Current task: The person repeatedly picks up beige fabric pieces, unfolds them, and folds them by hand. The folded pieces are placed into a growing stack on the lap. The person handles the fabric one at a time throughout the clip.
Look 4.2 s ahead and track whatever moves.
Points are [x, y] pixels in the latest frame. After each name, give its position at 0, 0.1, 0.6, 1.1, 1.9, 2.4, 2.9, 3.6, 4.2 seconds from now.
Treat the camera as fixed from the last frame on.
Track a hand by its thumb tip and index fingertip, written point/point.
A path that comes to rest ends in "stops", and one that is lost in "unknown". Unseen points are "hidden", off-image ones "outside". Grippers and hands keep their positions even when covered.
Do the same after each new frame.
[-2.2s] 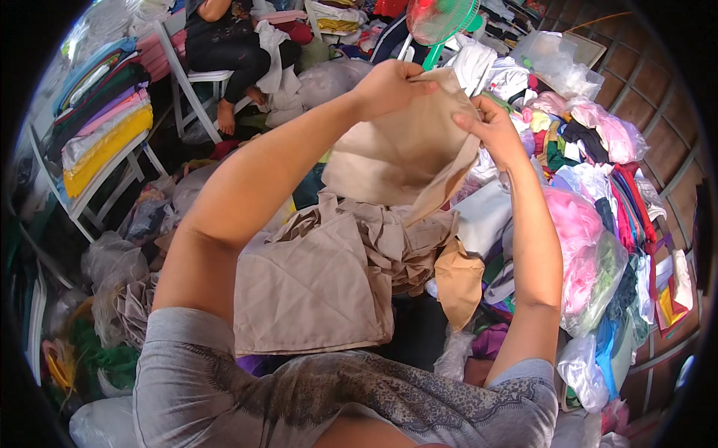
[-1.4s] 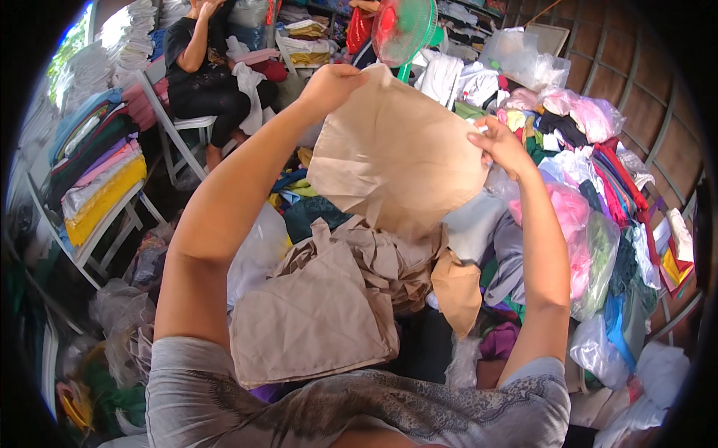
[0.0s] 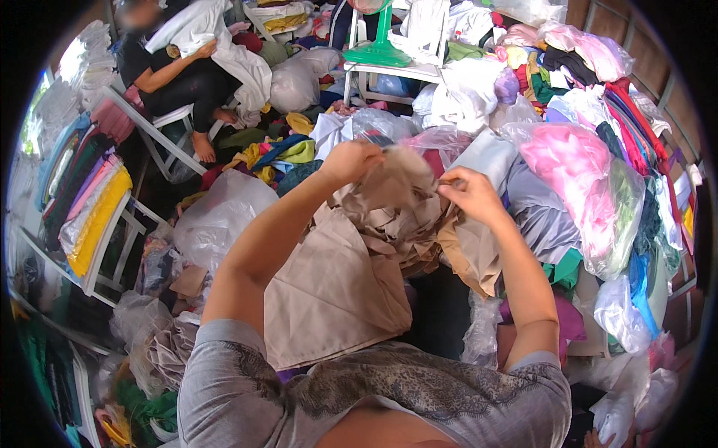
beige fabric square: [398, 179] [398, 161] [396, 172] [336, 152] [288, 293] [303, 300] [303, 307] stops
beige fabric square: hidden hidden hidden hidden hidden hidden [384, 209] [374, 168] [382, 171]
left hand: [381, 162]/[378, 157] [390, 141]/[386, 134] [379, 128]/[376, 110] [259, 103]/[262, 100] [196, 226]/[201, 230] [350, 316]/[341, 278] [355, 329]/[347, 283] [384, 142]/[370, 99] [352, 115]/[329, 104]
right hand: [442, 192]/[445, 176] [421, 183]/[428, 160] [426, 110]/[437, 109] [436, 118]/[447, 110] [348, 184]/[354, 177] [384, 210]/[384, 201] [390, 215]/[391, 201] [375, 109]/[384, 108] [407, 125]/[396, 120]

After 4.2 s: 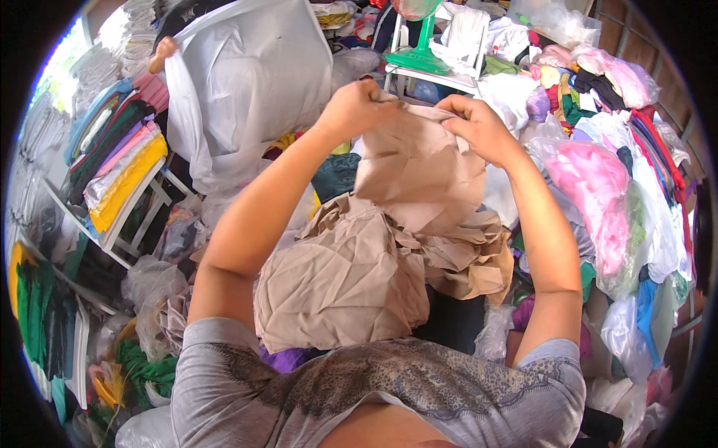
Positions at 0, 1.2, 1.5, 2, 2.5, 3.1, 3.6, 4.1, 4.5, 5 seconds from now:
beige fabric square: [417, 166] [321, 198] [331, 273] [326, 275] [304, 209] [330, 279] [338, 280] stops
beige fabric square: hidden hidden hidden hidden hidden hidden hidden [429, 198] [447, 160] [462, 140]
left hand: [397, 110]/[376, 98] [220, 233]/[227, 225] [264, 328]/[271, 321] [266, 326]/[269, 319] [221, 245]/[224, 235] [288, 288]/[291, 271] [375, 296]/[370, 254] unknown
right hand: [446, 124]/[436, 119] [427, 217]/[417, 207] [420, 302]/[413, 298] [420, 301]/[414, 296] [433, 230]/[432, 221] [401, 330]/[400, 322] [385, 318]/[384, 313] [412, 209]/[414, 207] [462, 129]/[462, 132] [493, 68]/[488, 72]

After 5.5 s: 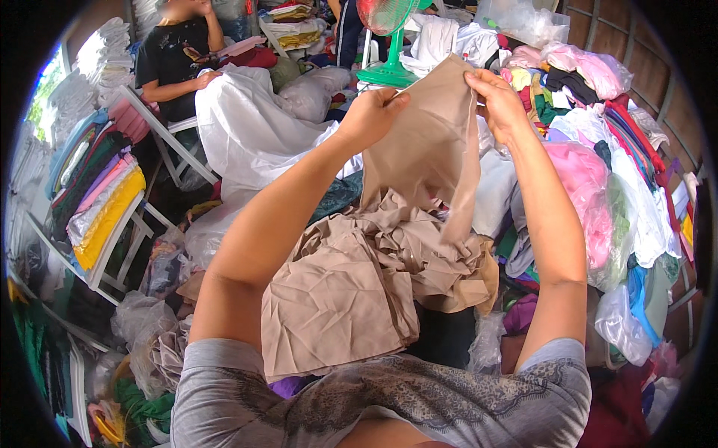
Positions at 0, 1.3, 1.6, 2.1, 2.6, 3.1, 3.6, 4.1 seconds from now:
beige fabric square: [424, 146] [306, 287] [317, 303] [329, 316] stops
beige fabric square: hidden hidden hidden [422, 229] [419, 187] [401, 191] [379, 166] [327, 168]
left hand: [408, 107]/[399, 109] [132, 222]/[136, 221] [228, 249]/[225, 252] [353, 328]/[344, 293] [408, 230]/[398, 190] [377, 141]/[373, 140] [315, 90]/[314, 96] [227, 106]/[235, 95]
right hand: [466, 74]/[459, 77] [415, 203]/[403, 192] [358, 229]/[357, 227] [428, 214]/[428, 208] [428, 156]/[430, 151] [448, 157]/[453, 144] [472, 148]/[473, 143] [424, 120]/[424, 116]

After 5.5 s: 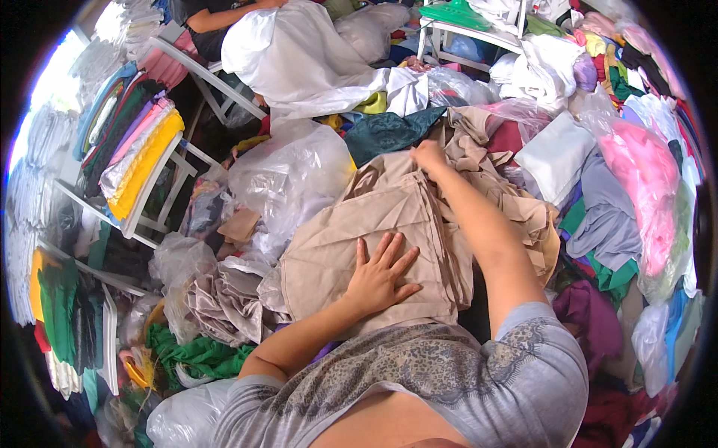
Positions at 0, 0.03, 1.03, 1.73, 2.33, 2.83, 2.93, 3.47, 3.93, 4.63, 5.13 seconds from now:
beige fabric square: [395, 166] [398, 162] [429, 152] [328, 182] [367, 261] [375, 271] stops
beige fabric square: hidden hidden hidden hidden hidden [483, 198] [481, 199] [490, 194] [515, 193] [436, 127] [349, 177]
left hand: [418, 288]/[416, 248] [418, 288]/[416, 248] [367, 51]/[373, 54] [129, 153]/[134, 142] [319, 203]/[303, 175] [400, 279]/[401, 240] [400, 280]/[401, 241] [423, 241]/[432, 198] [524, 113]/[521, 107] [394, 18]/outside [132, 129]/[106, 89]
right hand: [410, 153]/[417, 156] [415, 146]/[420, 149] [473, 128]/[454, 99] [519, 115]/[505, 82] [427, 159]/[433, 150] [491, 220]/[499, 205] [489, 223]/[496, 208] [505, 197]/[503, 183] [538, 127]/[530, 96] [552, 148]/[549, 133] [586, 139]/[580, 105]

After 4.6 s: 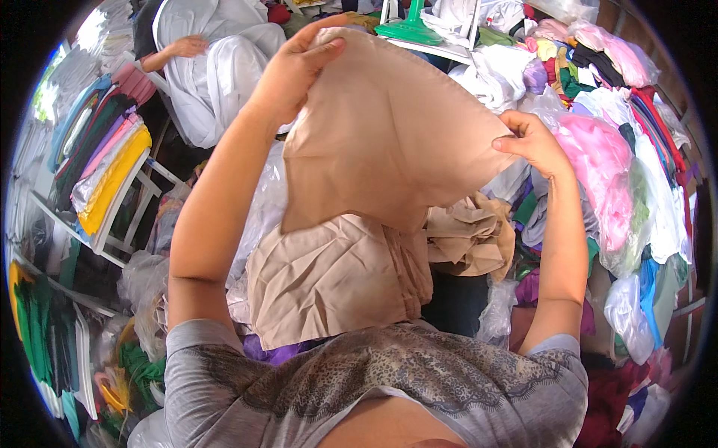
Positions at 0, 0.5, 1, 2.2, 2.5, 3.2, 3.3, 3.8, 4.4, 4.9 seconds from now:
beige fabric square: [381, 134] [304, 164] [307, 260] [309, 254] [309, 247] [294, 242] [292, 242] [315, 262] [326, 277] [326, 277]
beige fabric square: hidden hidden hidden hidden hidden [439, 207] [439, 207] [458, 208] [486, 195] [435, 134]
stack of beige fabric pieces: [339, 280] [339, 280] [339, 280] [358, 271] [363, 265] [354, 265] [353, 265] [351, 273] [346, 278] [346, 278]
left hand: [345, 40]/[347, 22] [124, 127]/[102, 90] [229, 197]/[216, 171] [360, 259]/[367, 236] [388, 253]/[368, 222] [354, 243]/[351, 203] [355, 245]/[354, 203] [375, 247]/[371, 226] [468, 152]/[479, 127] [334, 79]/[337, 81]
right hand: [493, 145]/[490, 133] [513, 124]/[507, 97] [357, 164]/[356, 156] [396, 269]/[396, 235] [383, 282]/[394, 233] [454, 221]/[453, 203] [450, 221]/[445, 207] [481, 195]/[485, 192] [505, 132]/[520, 137] [523, 100]/[539, 110]

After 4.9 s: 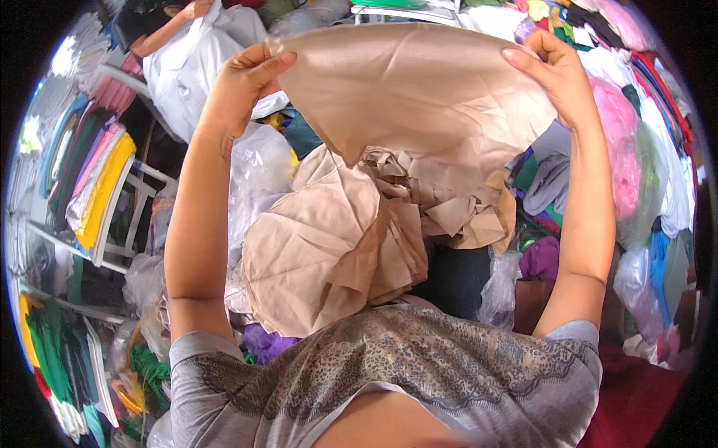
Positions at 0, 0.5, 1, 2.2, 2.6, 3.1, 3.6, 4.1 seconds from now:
beige fabric square: [409, 99] [327, 130] [238, 144] [306, 242] [321, 247] [337, 251] [327, 246] [326, 249]
beige fabric square: hidden hidden hidden hidden hidden hidden [418, 163] [439, 167]
left hand: [291, 55]/[297, 56] [214, 65]/[220, 58] [129, 224]/[132, 208] [340, 281]/[344, 265] [363, 304]/[366, 275] [337, 219]/[326, 199] [341, 191]/[339, 187] [377, 255]/[378, 216]
right hand: [510, 54]/[530, 64] [436, 60]/[440, 57] [370, 113]/[358, 110] [396, 268]/[381, 236] [410, 274]/[401, 265] [425, 203]/[428, 197] [426, 168]/[427, 167] [453, 142]/[450, 139]

